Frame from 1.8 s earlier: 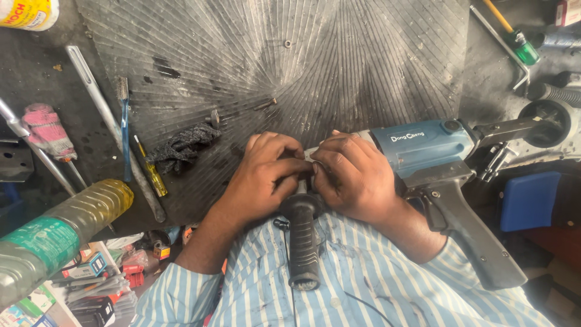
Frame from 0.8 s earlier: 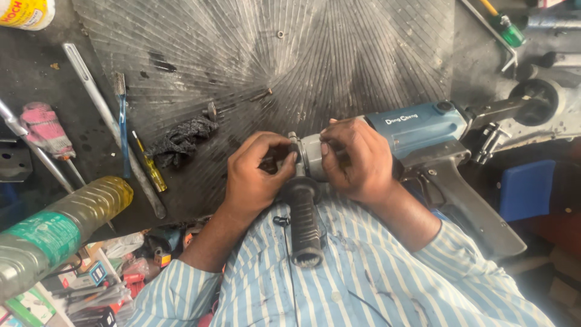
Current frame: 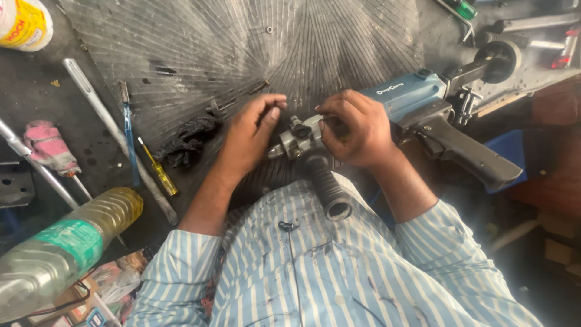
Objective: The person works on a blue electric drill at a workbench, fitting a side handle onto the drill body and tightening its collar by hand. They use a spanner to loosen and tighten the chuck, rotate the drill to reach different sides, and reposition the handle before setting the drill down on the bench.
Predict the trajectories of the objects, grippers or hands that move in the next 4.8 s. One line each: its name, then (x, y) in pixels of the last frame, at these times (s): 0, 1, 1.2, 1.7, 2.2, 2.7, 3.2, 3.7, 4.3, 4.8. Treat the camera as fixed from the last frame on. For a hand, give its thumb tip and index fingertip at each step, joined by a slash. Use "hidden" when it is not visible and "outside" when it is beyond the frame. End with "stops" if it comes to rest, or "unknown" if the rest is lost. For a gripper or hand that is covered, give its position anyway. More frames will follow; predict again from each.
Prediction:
blue and grey electric drill with side handle: (386, 109) (381, 109) (356, 133) (364, 137) (377, 128) (381, 127) (366, 96) (369, 108) stops
left hand: (281, 110)/(290, 96) (309, 158)/(279, 93) (310, 158)/(288, 98) (314, 166)/(299, 103) (311, 181)/(313, 121) (317, 191)/(310, 122) (318, 178)/(287, 120) (321, 179)/(299, 135) stops
right hand: (324, 124)/(324, 110) (306, 146)/(333, 126) (306, 144)/(325, 127) (311, 129)/(331, 141) (360, 180)/(365, 117) (359, 161)/(359, 126) (365, 144)/(356, 116) (322, 173)/(335, 163) (333, 160)/(335, 169) (310, 172)/(334, 161)

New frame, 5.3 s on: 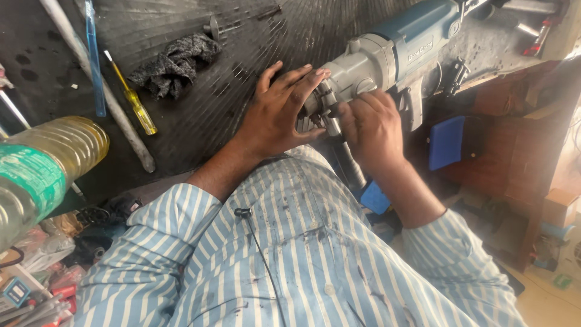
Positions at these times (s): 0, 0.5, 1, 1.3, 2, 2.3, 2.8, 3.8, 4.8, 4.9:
left hand: (326, 132)/(320, 74) (328, 133)/(320, 75) (324, 132)/(318, 74) (325, 130)/(321, 71) (329, 129)/(325, 70) (326, 129)/(322, 73) (335, 126)/(331, 64) (324, 128)/(322, 73) (328, 115)/(320, 62) (321, 113)/(321, 62)
right hand: (338, 106)/(346, 111) (347, 104)/(342, 119) (345, 117)/(352, 102) (331, 111)/(341, 112) (333, 116)/(348, 117) (334, 113)/(343, 109) (334, 110)/(338, 117) (336, 103)/(340, 108) (332, 117)/(342, 109) (338, 111)/(342, 113)

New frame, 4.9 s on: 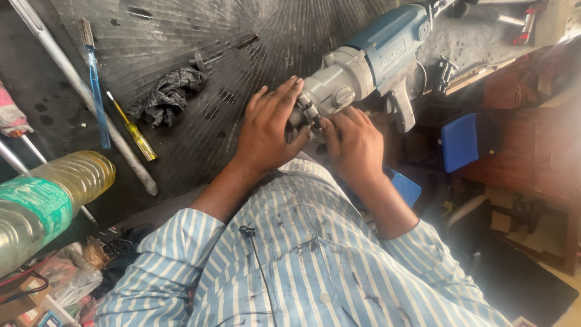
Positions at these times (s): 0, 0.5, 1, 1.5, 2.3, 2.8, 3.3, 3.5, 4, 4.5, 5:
right hand: (322, 122)/(327, 123) (315, 131)/(327, 119) (315, 134)/(333, 121) (324, 124)/(330, 121) (326, 130)/(336, 120) (322, 120)/(331, 121) (328, 117)/(332, 121) (314, 135)/(331, 121) (314, 132)/(327, 121) (327, 121)/(334, 115) (318, 122)/(325, 122)

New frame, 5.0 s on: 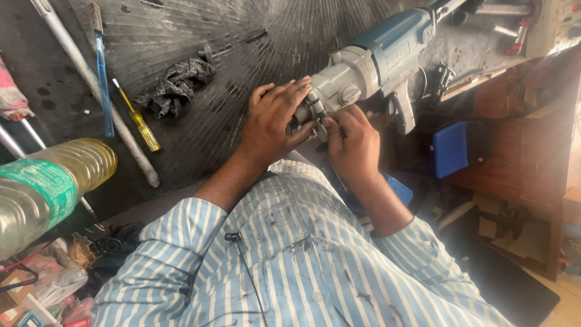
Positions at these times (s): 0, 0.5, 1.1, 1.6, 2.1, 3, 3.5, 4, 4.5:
blue and grey electric drill with side handle: (375, 67) (375, 68) (375, 69) (370, 66) (373, 23) (370, 48) stops
long wing bolt: (216, 51) (216, 51) (216, 51) (216, 51) hidden hidden hidden (226, 108) (211, 140)
small metal nut: hidden hidden hidden outside outside outside (209, 11) hidden hidden
left hand: (314, 124)/(308, 84) (314, 122)/(308, 83) (317, 127)/(309, 83) (307, 126)/(304, 74) (245, 70)/(226, 30) outside (215, 11)/(204, 9) (209, 98)/(213, 80) (215, 150)/(207, 116)
right hand: (324, 119)/(331, 119) (322, 124)/(334, 118) (381, 108)/(395, 103) (390, 119)/(410, 92) (454, 46)/(488, 13) outside (371, 57)/(397, 33) (259, 40)/(249, 26) (236, 36)/(237, 30)

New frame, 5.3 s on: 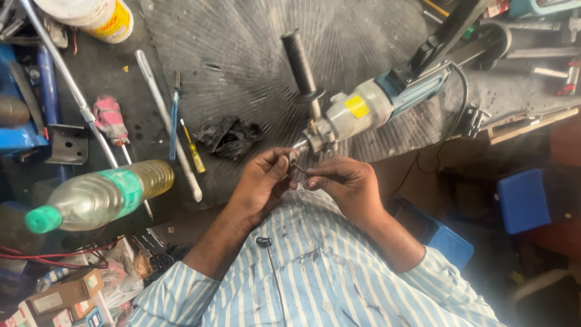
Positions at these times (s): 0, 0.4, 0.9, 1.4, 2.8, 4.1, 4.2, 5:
long wing bolt: (292, 164) (329, 162) (343, 153) (339, 133) (347, 128) (341, 129) (340, 130) (336, 121)
left hand: (283, 159)/(295, 155) (324, 168)/(326, 158) (337, 165)/(337, 151) (339, 149)/(339, 139) (318, 139)/(321, 117) (326, 145)/(322, 133) (329, 145)/(324, 134) (332, 139)/(325, 108)
right hand: (312, 182)/(310, 173) (341, 162)/(340, 157) (347, 156)/(355, 145) (339, 156)/(344, 137) (356, 138)/(363, 130) (347, 141)/(351, 131) (347, 140)/(351, 131) (341, 127)/(339, 116)

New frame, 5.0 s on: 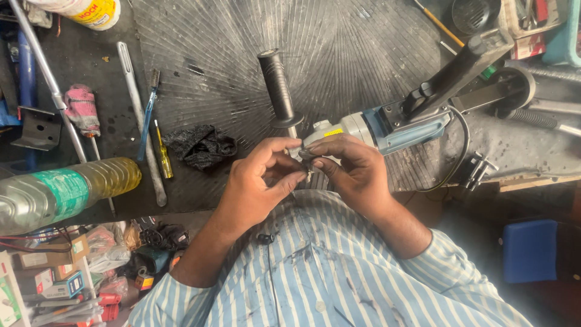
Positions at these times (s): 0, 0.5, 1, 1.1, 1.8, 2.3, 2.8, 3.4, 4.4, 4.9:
blue and grey electric drill with side handle: (375, 131) (375, 131) (375, 131) (375, 131) (373, 130) (372, 133) (373, 132) (380, 143) (379, 149) (381, 148)
left hand: (301, 175)/(298, 140) (303, 170)/(298, 145) (298, 169)/(304, 137) (296, 163)/(301, 134) (296, 163)/(295, 141) (296, 164)/(299, 148) (295, 161)/(290, 150) (295, 175)/(295, 164) (307, 181)/(297, 177) (301, 187)/(296, 181)
right hand: (315, 162)/(313, 151) (314, 161)/(316, 153) (308, 161)/(309, 148) (308, 159)/(309, 141) (304, 183)/(318, 154) (301, 182)/(313, 159) (301, 184)/(310, 156) (307, 199)/(306, 160) (311, 193)/(308, 170) (307, 194)/(309, 170)

